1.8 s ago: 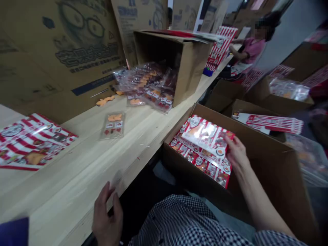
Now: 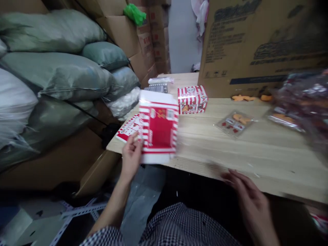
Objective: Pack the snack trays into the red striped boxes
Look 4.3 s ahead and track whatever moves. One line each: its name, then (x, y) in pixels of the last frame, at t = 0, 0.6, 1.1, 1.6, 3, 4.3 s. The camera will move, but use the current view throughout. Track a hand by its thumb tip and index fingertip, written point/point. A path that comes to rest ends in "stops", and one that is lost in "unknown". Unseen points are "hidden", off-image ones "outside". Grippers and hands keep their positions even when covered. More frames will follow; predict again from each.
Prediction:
red striped box with white flaps: (158, 128) (228, 184) (227, 182) (222, 189) (215, 206) (217, 211)
left hand: (144, 141)/(140, 132) (221, 192)/(208, 164) (219, 186)/(212, 171) (211, 179)/(213, 171) (200, 171)/(199, 174) (207, 172)/(209, 168)
right hand: (235, 182)/(231, 173) (232, 180)/(236, 173) (224, 179)/(229, 174) (239, 183)/(233, 170) (230, 183)/(228, 184) (229, 182)/(227, 177)

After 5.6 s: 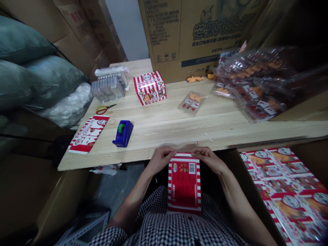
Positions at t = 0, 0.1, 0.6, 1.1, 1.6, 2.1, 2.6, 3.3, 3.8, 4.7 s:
red striped box with white flaps: (184, 183) (185, 184) (185, 184) (186, 185) (188, 175) (189, 163) (183, 166) (182, 155) (183, 159) (161, 141)
left hand: (177, 153)/(180, 155) (178, 154)/(180, 157) (178, 154)/(179, 156) (175, 165)/(180, 158) (130, 142)/(118, 136) (116, 137)/(114, 139) (113, 142)/(113, 146) (175, 153)/(163, 136) (177, 150)/(167, 137) (156, 132)/(153, 127)
right hand: (191, 155)/(189, 154) (192, 155)/(190, 156) (189, 156)/(190, 156) (196, 163)/(192, 161) (197, 152)/(195, 148) (201, 150)/(202, 145) (197, 154)/(198, 147) (187, 164)/(179, 158) (193, 157)/(191, 151) (190, 112)/(189, 107)

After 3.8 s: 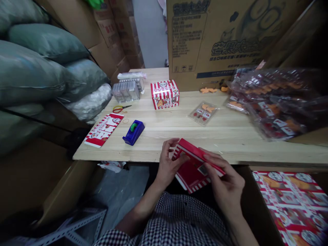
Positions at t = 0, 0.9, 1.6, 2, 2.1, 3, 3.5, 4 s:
red striped box with white flaps: (195, 166) (170, 146) (167, 144) (169, 146) (171, 145) (181, 154) stops
clear plastic snack tray: (203, 113) (203, 110) (199, 124) (132, 151) (129, 168) (145, 162) (154, 160) (154, 152)
left hand: (188, 156)/(180, 142) (166, 137)/(164, 131) (197, 126)/(195, 126) (124, 153)/(122, 148) (121, 164)/(120, 159) (140, 156)/(137, 152) (152, 155)/(148, 149) (143, 150)/(143, 146)
right hand: (206, 165)/(204, 159) (201, 121)/(201, 117) (200, 144)/(197, 141) (183, 158)/(167, 138) (181, 158)/(160, 141) (176, 170)/(167, 148) (175, 170)/(167, 148) (171, 166)/(166, 143)

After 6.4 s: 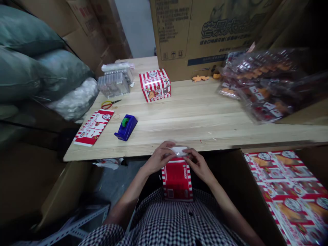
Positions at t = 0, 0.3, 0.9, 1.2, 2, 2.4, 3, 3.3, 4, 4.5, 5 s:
red striped box with white flaps: (177, 177) (176, 176) (179, 177) (178, 178) (181, 181) (181, 181) (180, 167) (179, 176) (182, 182) (184, 181) (180, 179)
left hand: (175, 155)/(178, 156) (161, 148)/(166, 149) (169, 158)/(170, 149) (173, 162)/(177, 157) (171, 164)/(177, 154) (166, 157)/(170, 156) (174, 153)/(170, 139) (179, 159)/(185, 154) (191, 168)/(198, 167) (192, 169)/(198, 166) (168, 155)/(167, 153)
right hand: (186, 157)/(184, 152) (186, 156)/(187, 158) (186, 158)/(183, 158) (182, 165)/(180, 158) (190, 166)/(185, 160) (190, 167)/(185, 159) (182, 172)/(180, 163) (181, 177)/(179, 168) (183, 176)/(180, 173) (193, 158)/(189, 156) (189, 158)/(187, 156)

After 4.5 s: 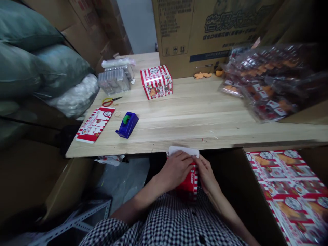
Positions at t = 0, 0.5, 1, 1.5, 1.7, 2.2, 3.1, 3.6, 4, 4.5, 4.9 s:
left hand: (193, 167)/(200, 164) (169, 153)/(168, 151) (167, 153)/(171, 151) (172, 159)/(172, 156) (172, 157)/(173, 156) (174, 157)/(175, 153) (173, 157)/(178, 152) (177, 154)/(181, 151) (178, 152)/(181, 153) (175, 155)/(181, 154) (173, 160)/(179, 155)
right hand: (194, 156)/(190, 154) (191, 157)/(188, 154) (191, 157)/(188, 155) (189, 158)/(186, 155) (190, 155)/(188, 152) (192, 156)/(192, 151) (192, 158)/(187, 156) (188, 155)/(184, 151) (187, 153)/(187, 154) (187, 155)/(186, 155) (194, 157)/(187, 155)

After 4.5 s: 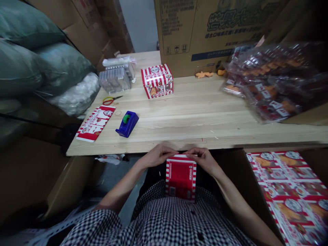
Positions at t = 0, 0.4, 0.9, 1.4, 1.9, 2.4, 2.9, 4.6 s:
red striped box with white flaps: (181, 178) (181, 176) (179, 177) (181, 177) (180, 176) (183, 175) (180, 177) (186, 160)
left hand: (175, 156)/(181, 155) (172, 161)/(179, 155) (184, 157)/(185, 157) (184, 163)/(189, 159) (189, 159)/(190, 162) (182, 162)/(187, 155) (173, 161)/(178, 156) (119, 136)/(120, 140)
right hand: (186, 155)/(185, 156) (194, 158)/(187, 155) (188, 156)/(185, 156) (194, 160)/(187, 155) (190, 165)/(187, 152) (196, 162)/(192, 155) (191, 162)/(185, 157) (196, 151)/(195, 143)

